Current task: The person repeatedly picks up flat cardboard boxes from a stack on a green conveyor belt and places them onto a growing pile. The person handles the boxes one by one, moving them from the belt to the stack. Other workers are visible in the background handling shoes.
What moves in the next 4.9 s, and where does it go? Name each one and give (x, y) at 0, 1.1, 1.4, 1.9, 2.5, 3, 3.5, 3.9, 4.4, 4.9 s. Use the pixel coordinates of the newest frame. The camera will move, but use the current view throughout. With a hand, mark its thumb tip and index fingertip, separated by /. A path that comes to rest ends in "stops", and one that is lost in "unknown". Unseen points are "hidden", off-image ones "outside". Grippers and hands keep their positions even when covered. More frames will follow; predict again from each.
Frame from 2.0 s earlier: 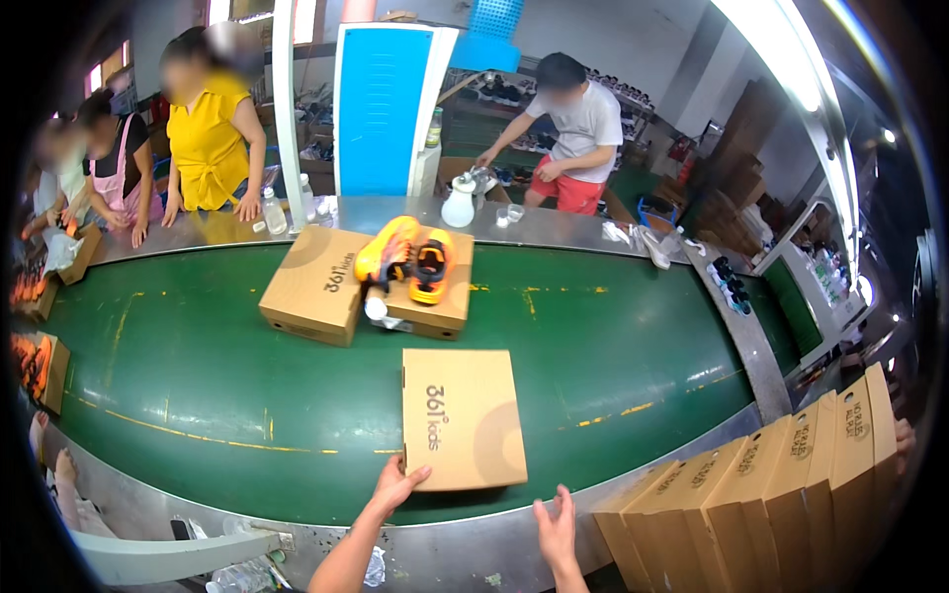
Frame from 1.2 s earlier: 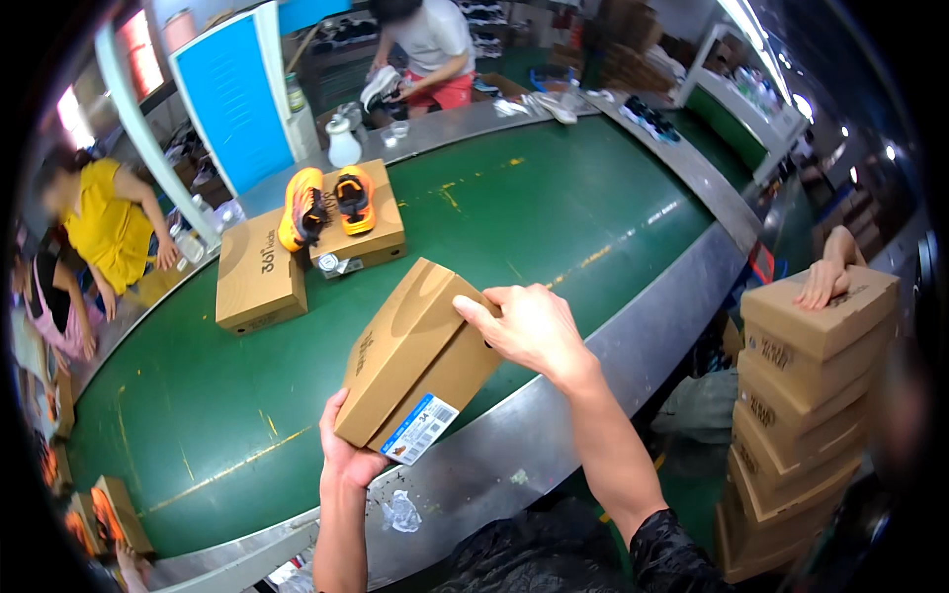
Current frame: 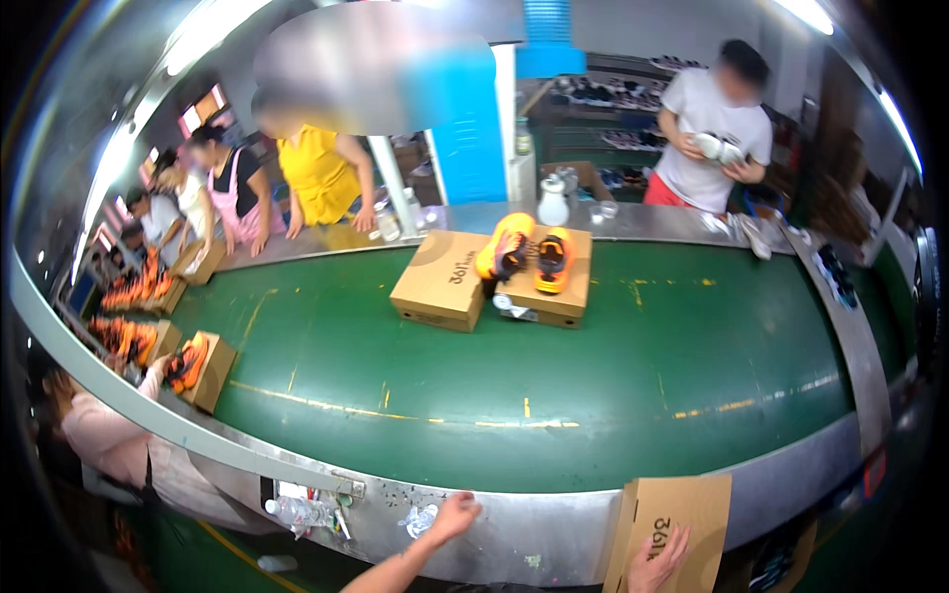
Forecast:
brown 361 kids shoebox: (440, 279) (382, 381) (395, 386) (415, 393) hidden hidden (427, 396) (423, 380) (503, 418) (672, 556)
orange and black sneaker: (506, 249) (506, 249) (506, 249) (506, 249) (484, 262) (543, 259) (569, 258) stops
left hand: (480, 506)/(469, 494) (390, 404)/(362, 390) (413, 410)/(397, 392) (403, 425)/(360, 409) unknown
right hand: (645, 539)/(675, 525) (487, 507)/(490, 503) (457, 417)/(474, 397) (467, 325)/(484, 306) (494, 283)/(504, 281) (557, 284)/(561, 288) (560, 318)/(576, 320) (474, 384)/(492, 381) (617, 463)/(600, 450) outside/(704, 578)

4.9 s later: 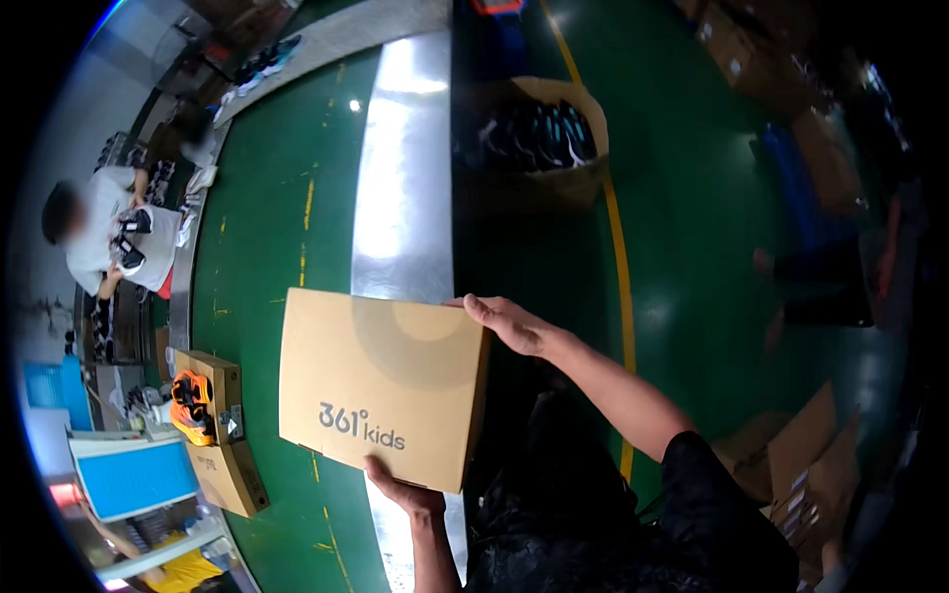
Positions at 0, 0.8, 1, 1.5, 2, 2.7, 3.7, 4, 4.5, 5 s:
brown 361 kids shoebox: (385, 388) (391, 342) stops
brown 361 kids shoebox: (236, 458) (236, 458) (236, 458) (240, 458) (308, 528) (299, 548) (338, 388) (316, 393) (251, 541) (251, 541)
left hand: (364, 458)/(381, 423) (389, 488)/(396, 484) (304, 487)/(295, 494) (264, 470)/(241, 462) (304, 558)/(288, 569) (334, 577)/(325, 558) (304, 483)/(316, 441) (382, 488)/(378, 464) (451, 496)/(436, 491) (416, 522)/(413, 519)
right hand: (471, 297)/(447, 314) (538, 387)/(536, 385) (498, 450)/(498, 446) (442, 483)/(443, 479) (378, 512)/(380, 507) (253, 517)/(272, 503) (448, 313)/(434, 279) (511, 286)/(494, 272) (442, 469)/(439, 458) (309, 451)/(327, 431)

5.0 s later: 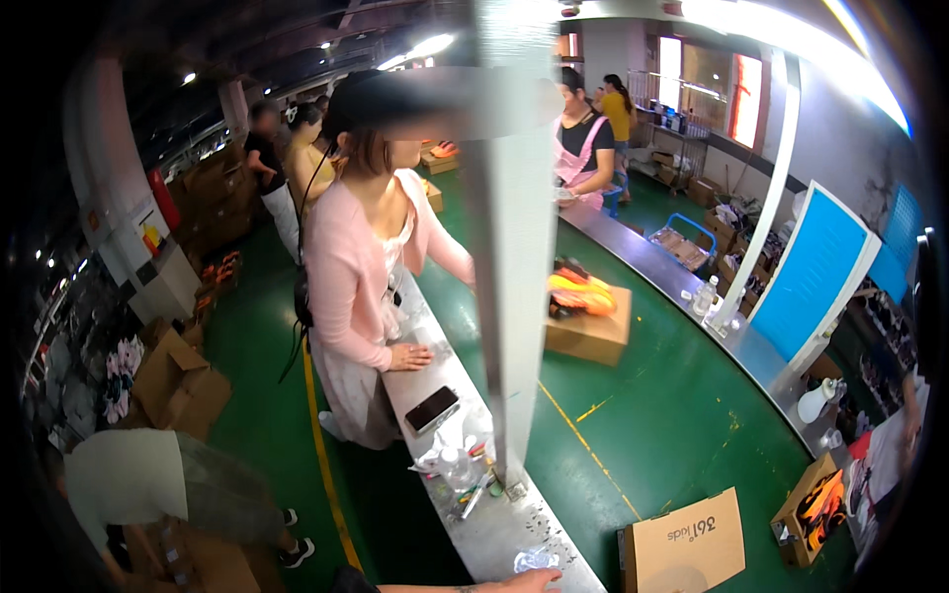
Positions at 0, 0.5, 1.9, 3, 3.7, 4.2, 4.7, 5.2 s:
brown 361 kids shoebox: (682, 546) (682, 546) (712, 505) outside outside hidden hidden hidden
left hand: (555, 587)/(557, 573) (573, 577)/(574, 565) (612, 472)/(621, 484) (639, 574)/(660, 539) (597, 563)/(592, 575) outside unknown
right hand: (688, 591)/outside (652, 592)/outside (723, 510)/(710, 511) outside/(650, 589) outside unknown

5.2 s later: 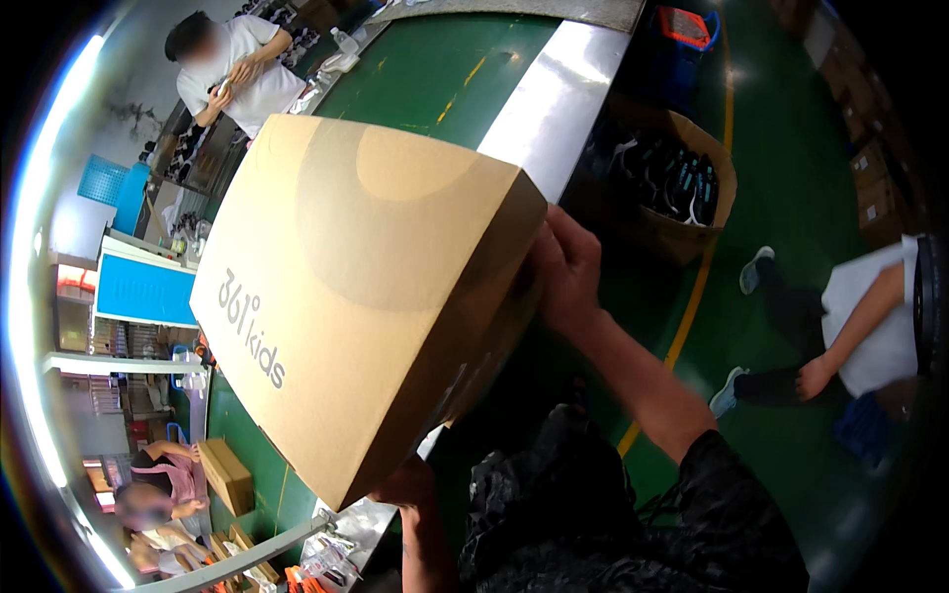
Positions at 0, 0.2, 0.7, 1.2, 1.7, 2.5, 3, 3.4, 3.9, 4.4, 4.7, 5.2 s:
brown 361 kids shoebox: (363, 296) (208, 318) stops
brown 361 kids shoebox: (225, 474) (225, 474) (225, 474) (225, 474) (205, 437) (229, 426) (243, 424) (213, 434) (154, 409) (171, 282) (262, 274) (301, 193)
left hand: (382, 433)/(354, 430) (405, 413)/(390, 399) (475, 423)/(456, 409) (353, 424)/(339, 428) (297, 385)/(269, 383) (310, 424)/(292, 439) (310, 448)/(321, 463) (291, 465)/(293, 444) (217, 479)/(221, 449) (201, 476)/(199, 414) (345, 483)/(311, 417) (421, 462)/(310, 458)
right hand: (541, 220)/(510, 199) (563, 211)/(517, 207) (545, 254)/(525, 244) (556, 413)/(557, 404) (384, 442)/(391, 436) (297, 375)/(293, 347) (310, 389)/(306, 353) (248, 399)/(245, 385) (182, 482)/(162, 452) (171, 283)/(214, 40) (470, 168)/(460, 67) (569, 236)/(565, 208)

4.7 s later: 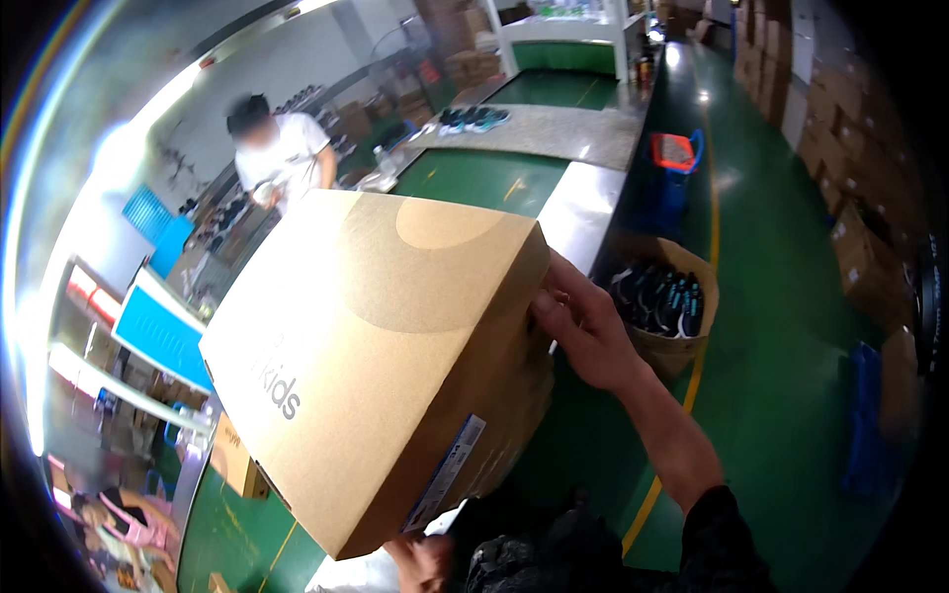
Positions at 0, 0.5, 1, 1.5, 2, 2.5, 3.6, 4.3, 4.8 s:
brown 361 kids shoebox: (371, 356) (395, 304) stops
brown 361 kids shoebox: (237, 457) (237, 457) (237, 457) (244, 446) (294, 478) (204, 456) (247, 338) (173, 356) (315, 262)
left hand: (415, 520)/(381, 474) (472, 512)/(375, 506) (311, 447)/(289, 449) (290, 448)/(267, 433) (316, 515)/(313, 522) (251, 489)/(264, 471) (332, 545)/(288, 453) (120, 505)/(55, 434) (217, 257)/(224, 216)
right hand: (536, 307)/(529, 242) (581, 353)/(577, 333) (490, 521)/(496, 511) (366, 498)/(373, 497) (305, 436)/(320, 424) (210, 513)/(194, 489) (504, 197)/(468, 178) (590, 431)/(583, 427) (467, 435)/(468, 434)

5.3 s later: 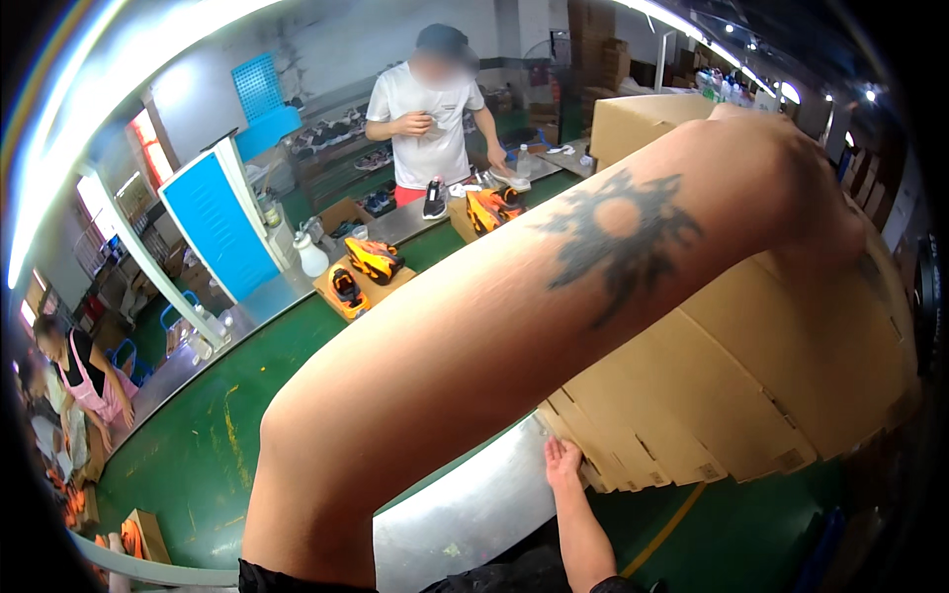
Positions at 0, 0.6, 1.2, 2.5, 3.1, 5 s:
brown 361 kids shoebox: (571, 442) (598, 408) stops
brown 361 kids shoebox: (823, 296) (762, 222) stops
brown 361 kids shoebox: outside outside (429, 380) (543, 463) (576, 452) (574, 424)
left hand: (783, 243)/(802, 214) (532, 309)/(513, 272) (433, 459)/(433, 418) (499, 496)/(488, 483) (523, 474)/(522, 476) (459, 561)/(420, 538)
right hand: (565, 439)/(560, 437) (571, 448)/(567, 447) (514, 459)/(522, 452) (576, 489)/(614, 482) (604, 460)/(617, 466) (478, 522)/(489, 491)

